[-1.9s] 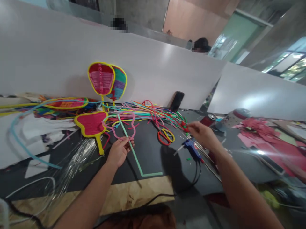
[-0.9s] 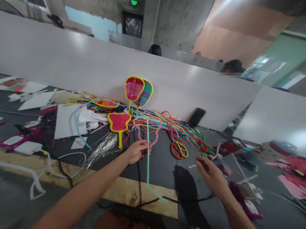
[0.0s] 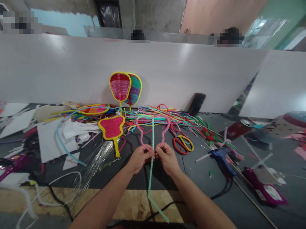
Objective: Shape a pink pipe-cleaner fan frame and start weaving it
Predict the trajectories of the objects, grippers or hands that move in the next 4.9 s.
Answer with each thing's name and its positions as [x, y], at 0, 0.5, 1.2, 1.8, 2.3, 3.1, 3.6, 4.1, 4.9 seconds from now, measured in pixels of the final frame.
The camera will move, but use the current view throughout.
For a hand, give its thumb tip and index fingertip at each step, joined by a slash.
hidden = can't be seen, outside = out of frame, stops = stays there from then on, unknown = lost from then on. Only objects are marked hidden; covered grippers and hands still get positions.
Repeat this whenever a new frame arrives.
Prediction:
pink pipe-cleaner fan frame with green stem: [153, 141] [153, 142] [141, 137] [139, 137] stops
bunch of teal pipe cleaners: hidden hidden hidden [168, 94] [151, 126] stops
yellow pipe cleaner: hidden hidden hidden hidden hidden [167, 92] [164, 101] [166, 106] hidden
left hand: [156, 151]/[152, 151] [156, 152]/[153, 152] [148, 144]/[144, 144] [146, 142]/[142, 143] stops
right hand: [156, 148]/[157, 148] [158, 146]/[158, 146] [165, 121]/[161, 120] [172, 104]/[173, 107] [164, 122]/[164, 123] [170, 102]/[169, 104] [171, 105]/[172, 106] [170, 111]/[170, 112] [161, 123]/[163, 125]

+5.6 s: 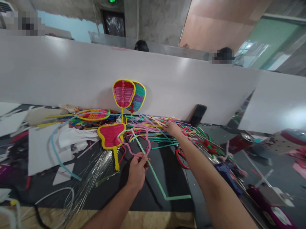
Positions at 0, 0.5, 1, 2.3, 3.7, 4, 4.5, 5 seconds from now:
pink pipe-cleaner fan frame with green stem: [142, 150] [143, 150] [143, 150] [144, 150] [151, 185] [150, 185] stops
left hand: [149, 154]/[146, 155] [149, 154]/[146, 155] [149, 154]/[146, 156] [149, 154]/[146, 155] [158, 207]/[151, 203] [158, 208]/[150, 206] [156, 204]/[151, 202] [152, 201]/[146, 211]
right hand: [164, 128]/[166, 129] [163, 128]/[163, 129] [165, 123]/[167, 124] [177, 119]/[176, 124] [175, 138]/[171, 137] [177, 131]/[176, 131] [174, 138]/[174, 138] [192, 124]/[188, 124]

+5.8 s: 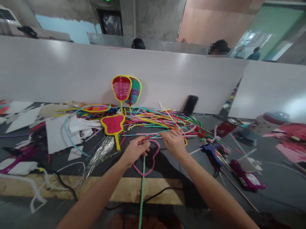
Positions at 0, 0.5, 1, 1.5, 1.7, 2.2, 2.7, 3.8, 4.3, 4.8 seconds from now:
light pink pipe cleaner: [155, 135] [142, 131] [119, 129] [122, 130] [131, 130] [135, 133] [148, 139] [151, 141] [149, 141] [154, 141]
light pink pipe cleaner: [169, 115] [169, 115] [166, 114] [168, 100] [178, 102] [153, 119] [150, 138] [151, 141] [150, 143] [153, 143]
left hand: [149, 142]/[149, 137] [130, 128]/[131, 130] [117, 125]/[118, 128] [120, 127]/[120, 129] [121, 127]/[121, 130] [127, 128]/[128, 131] [141, 135]/[144, 136] [140, 146]/[141, 143] [139, 143]/[140, 144] [133, 140]/[137, 141]
right hand: [161, 136]/[159, 136] [161, 130]/[158, 132] [159, 122]/[158, 121] [173, 108]/[172, 108] [179, 99]/[180, 100] [165, 121]/[166, 124] [156, 141]/[151, 140] [158, 145]/[158, 148] [156, 146]/[155, 146] [162, 142]/[161, 140]

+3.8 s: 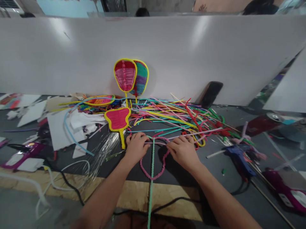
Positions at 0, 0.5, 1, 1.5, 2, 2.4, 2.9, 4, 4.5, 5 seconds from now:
light pink pipe cleaner: [160, 139] [159, 139] [164, 140] [168, 140] [163, 141] [156, 139] [155, 140] stops
light pink pipe cleaner: [162, 142] [160, 144] [163, 145] [168, 143] [162, 148] [157, 144] stops
left hand: [148, 144]/[149, 141] [146, 141]/[148, 141] [140, 137]/[144, 139] [141, 138]/[145, 138] [141, 136]/[146, 137] [143, 137]/[145, 138] [143, 137]/[145, 139] [149, 141]/[152, 143] [147, 144]/[150, 143] [147, 140]/[150, 140]
right hand: [169, 145]/[169, 148] [166, 146]/[165, 145] [175, 142]/[173, 138] [190, 139]/[189, 137] [167, 143]/[167, 142] [158, 145]/[160, 145] [157, 144]/[156, 145] stops

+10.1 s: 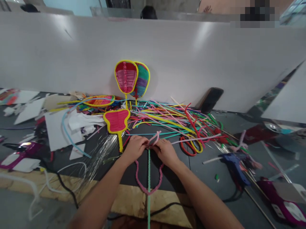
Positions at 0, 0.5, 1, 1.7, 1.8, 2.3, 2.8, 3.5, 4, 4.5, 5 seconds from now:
left hand: [146, 144]/[149, 145] [145, 145]/[149, 145] [147, 145]/[150, 145] [150, 143]/[151, 145] [150, 142]/[151, 145] [147, 141]/[148, 144] [148, 141]/[148, 143] [146, 140]/[148, 142] [145, 141]/[148, 140] [142, 136]/[145, 135] [154, 150]/[154, 144]
right hand: [152, 146]/[150, 145] [154, 147]/[150, 145] [152, 146]/[150, 146] [153, 145]/[150, 145] [154, 144]/[151, 143] [157, 140]/[156, 141] [152, 146]/[149, 147] [157, 145]/[155, 147] [157, 145]/[156, 147] [159, 144]/[157, 144] [158, 145]/[156, 145]

